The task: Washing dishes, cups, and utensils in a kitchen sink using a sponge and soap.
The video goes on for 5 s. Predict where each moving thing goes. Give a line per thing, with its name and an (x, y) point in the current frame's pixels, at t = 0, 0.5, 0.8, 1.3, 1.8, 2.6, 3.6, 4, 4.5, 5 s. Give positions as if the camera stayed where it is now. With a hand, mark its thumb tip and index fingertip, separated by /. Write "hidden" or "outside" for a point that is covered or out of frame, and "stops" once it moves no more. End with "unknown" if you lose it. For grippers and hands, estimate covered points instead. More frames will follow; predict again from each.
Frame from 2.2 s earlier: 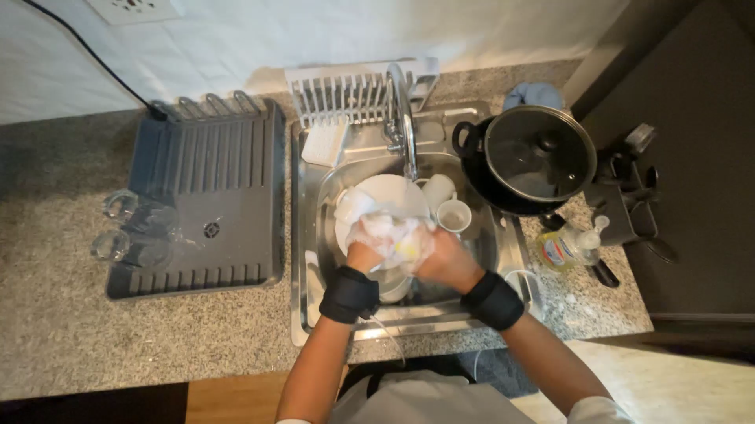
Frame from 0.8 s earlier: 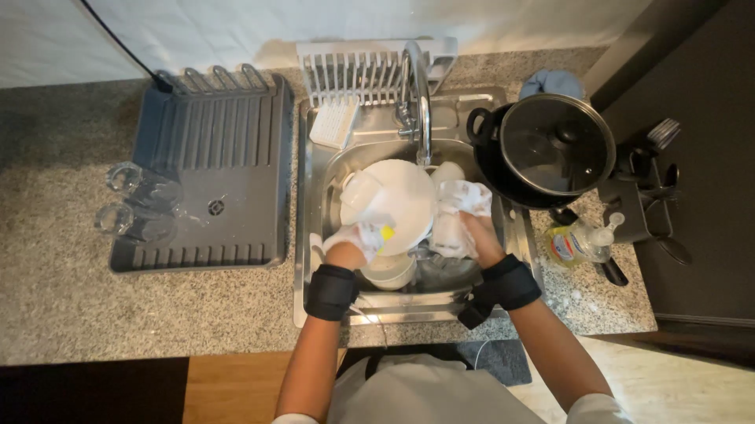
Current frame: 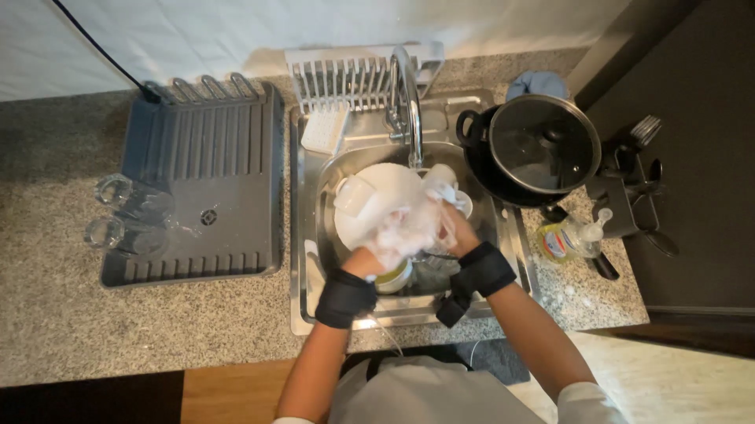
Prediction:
clear drinking glass: (422, 224) (416, 211) (418, 206) (414, 201) (410, 195) (420, 193) (388, 198) (382, 199) (383, 193) (393, 194)
left hand: (392, 236)/(402, 217) (407, 196)/(407, 191) (421, 195)/(411, 191) (411, 184)/(406, 185) (398, 190)/(394, 185) (407, 174)/(406, 190) (373, 183)/(370, 200) (363, 185)/(355, 200) (364, 181)/(352, 196) (382, 186)/(373, 191)
right hand: (439, 207)/(424, 198) (442, 204)/(438, 199) (428, 206)/(425, 207) (422, 203)/(417, 200) (424, 194)/(421, 192) (437, 189)/(430, 186) (399, 191)/(390, 185) (387, 171)/(381, 178) (381, 167)/(381, 177) (393, 173)/(391, 186)

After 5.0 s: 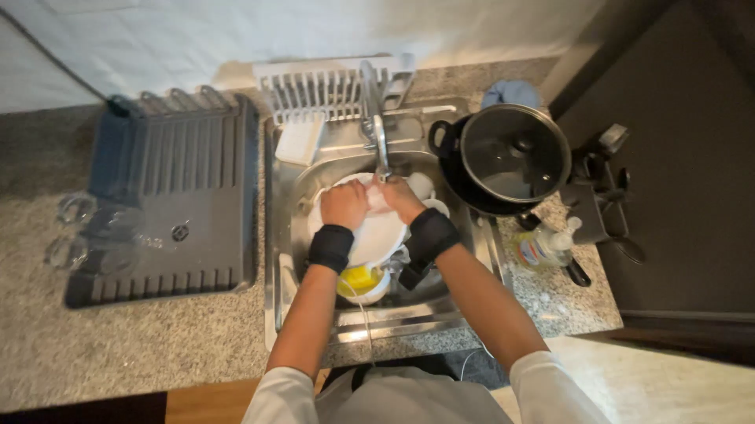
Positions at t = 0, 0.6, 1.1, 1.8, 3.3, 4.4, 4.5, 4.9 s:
clear drinking glass: (375, 197) (401, 191) (405, 181) (384, 195) (361, 201) (365, 199) (371, 208) (368, 200)
left hand: (363, 188)/(355, 194) (401, 180)/(396, 171) (396, 178)/(390, 174) (381, 183)/(373, 184) (362, 223)/(345, 191) (349, 214)/(348, 191) (351, 223)/(350, 198) (359, 225)/(351, 194)
right hand: (375, 175)/(374, 189) (401, 176)/(395, 173) (408, 179)/(401, 174) (387, 179)/(379, 187) (361, 176)/(363, 188) (371, 186)/(363, 190) (374, 187)/(363, 188) (370, 178)/(366, 186)

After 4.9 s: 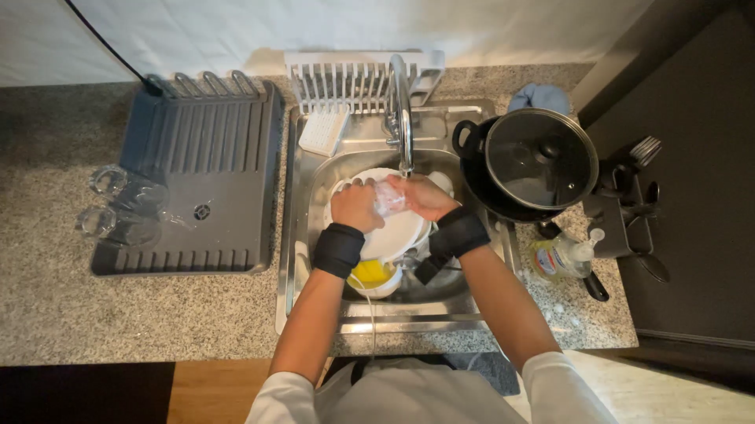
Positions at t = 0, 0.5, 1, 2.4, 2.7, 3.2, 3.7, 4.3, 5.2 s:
clear drinking glass: (387, 198) (386, 193) (390, 190) (397, 192) (394, 191) (393, 195) (392, 199) (414, 195) (390, 192)
left hand: (376, 222)/(371, 191) (386, 217)/(373, 185) (397, 205)/(379, 178) (417, 205)/(403, 171) (412, 206)/(397, 164) (395, 201)/(386, 179) (397, 212)/(385, 177) (408, 176)/(399, 171) (376, 174)/(381, 174)
right hand: (391, 176)/(387, 184) (394, 176)/(386, 193) (396, 196)/(384, 192) (391, 179)/(400, 192) (394, 171)/(400, 188) (390, 169)/(396, 186) (389, 178)/(395, 171) (431, 179)/(431, 190) (414, 186)/(405, 186)

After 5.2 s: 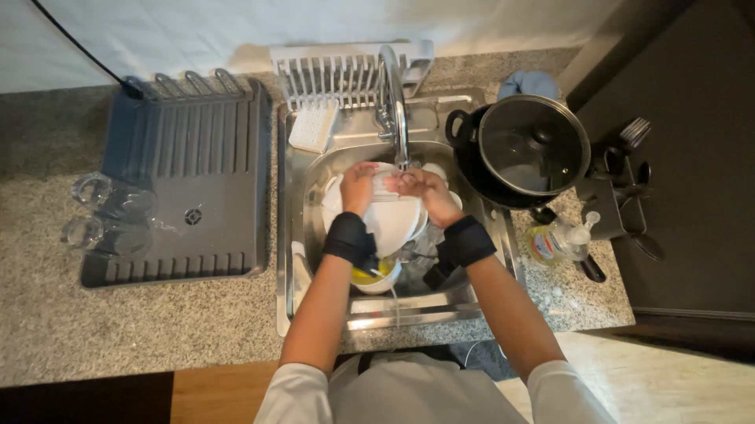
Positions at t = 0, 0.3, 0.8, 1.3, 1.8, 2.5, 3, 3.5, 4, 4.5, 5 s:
clear drinking glass: (386, 185) (380, 186) (375, 206) (385, 190) (392, 188) (394, 185) (390, 182) (409, 188) (415, 189) stops
left hand: (370, 168)/(375, 167) (372, 171)/(366, 183) (394, 220)/(378, 195) (405, 207)/(376, 190) (398, 201)/(381, 169) (391, 202)/(392, 174) (396, 178)/(377, 163) (389, 153)/(397, 173) (404, 159)/(416, 169) (410, 128)/(423, 158) (408, 136)/(421, 153)
right hand: (411, 177)/(402, 179) (390, 192)/(382, 190) (379, 173)/(375, 178) (385, 158)/(396, 177) (385, 164)/(391, 179) (399, 169)/(396, 184) (420, 160)/(417, 178) (437, 169)/(428, 185) (441, 171)/(439, 185) (457, 161)/(441, 184) (455, 159)/(440, 182)

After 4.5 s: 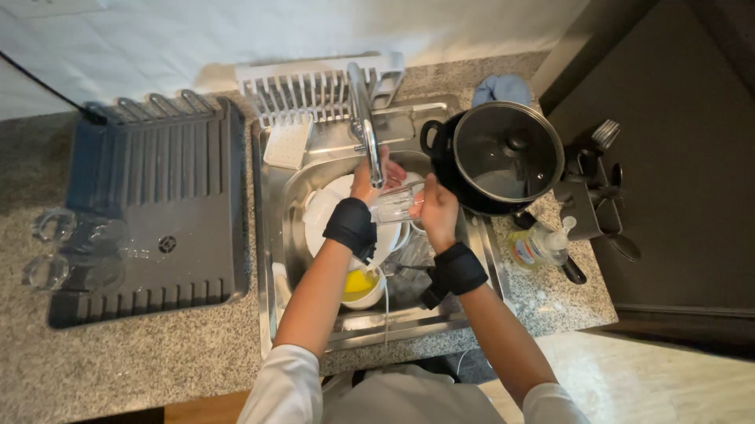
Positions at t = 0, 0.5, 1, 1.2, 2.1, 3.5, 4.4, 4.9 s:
clear drinking glass: (396, 205) (396, 204) (377, 213) (365, 222) (363, 221) stops
left hand: (384, 146)/(399, 174) (382, 153)/(397, 168) (368, 186)/(373, 208) (352, 197)/(365, 199) (373, 236)/(353, 200) (370, 238)/(356, 198) (382, 242)/(351, 205) (377, 241)/(343, 213)
right hand: (432, 177)/(418, 200) (430, 175)/(417, 198) (393, 181)/(390, 199) (375, 189)/(381, 199) (355, 196)/(353, 207) (365, 194)/(356, 207) (373, 191)/(372, 213) (363, 212)/(361, 211)

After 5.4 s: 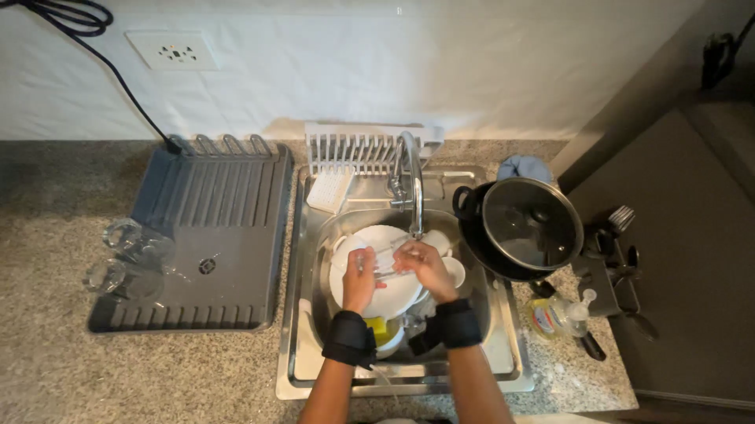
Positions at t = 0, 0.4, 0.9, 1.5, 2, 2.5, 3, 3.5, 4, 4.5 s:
clear drinking glass: (390, 260) (389, 258) (399, 255) (409, 272) (409, 263) (396, 266) (385, 259) (388, 261) (399, 265) (401, 269)
left hand: (370, 251)/(370, 251) (385, 253)/(374, 246) (397, 252)/(392, 236) (411, 254)/(407, 250) (405, 244)/(394, 260) (404, 287)/(387, 251) (373, 254)/(370, 254) (371, 251)/(368, 243) (411, 279)/(392, 253) (413, 285)/(398, 246)
right hand: (400, 258)/(399, 255) (400, 245)/(396, 245) (417, 240)/(405, 245) (421, 253)/(409, 264) (430, 238)/(419, 252) (419, 243)/(408, 251) (412, 240)/(403, 252) (413, 239)/(407, 248) (417, 235)/(412, 254) (403, 251)/(396, 258)

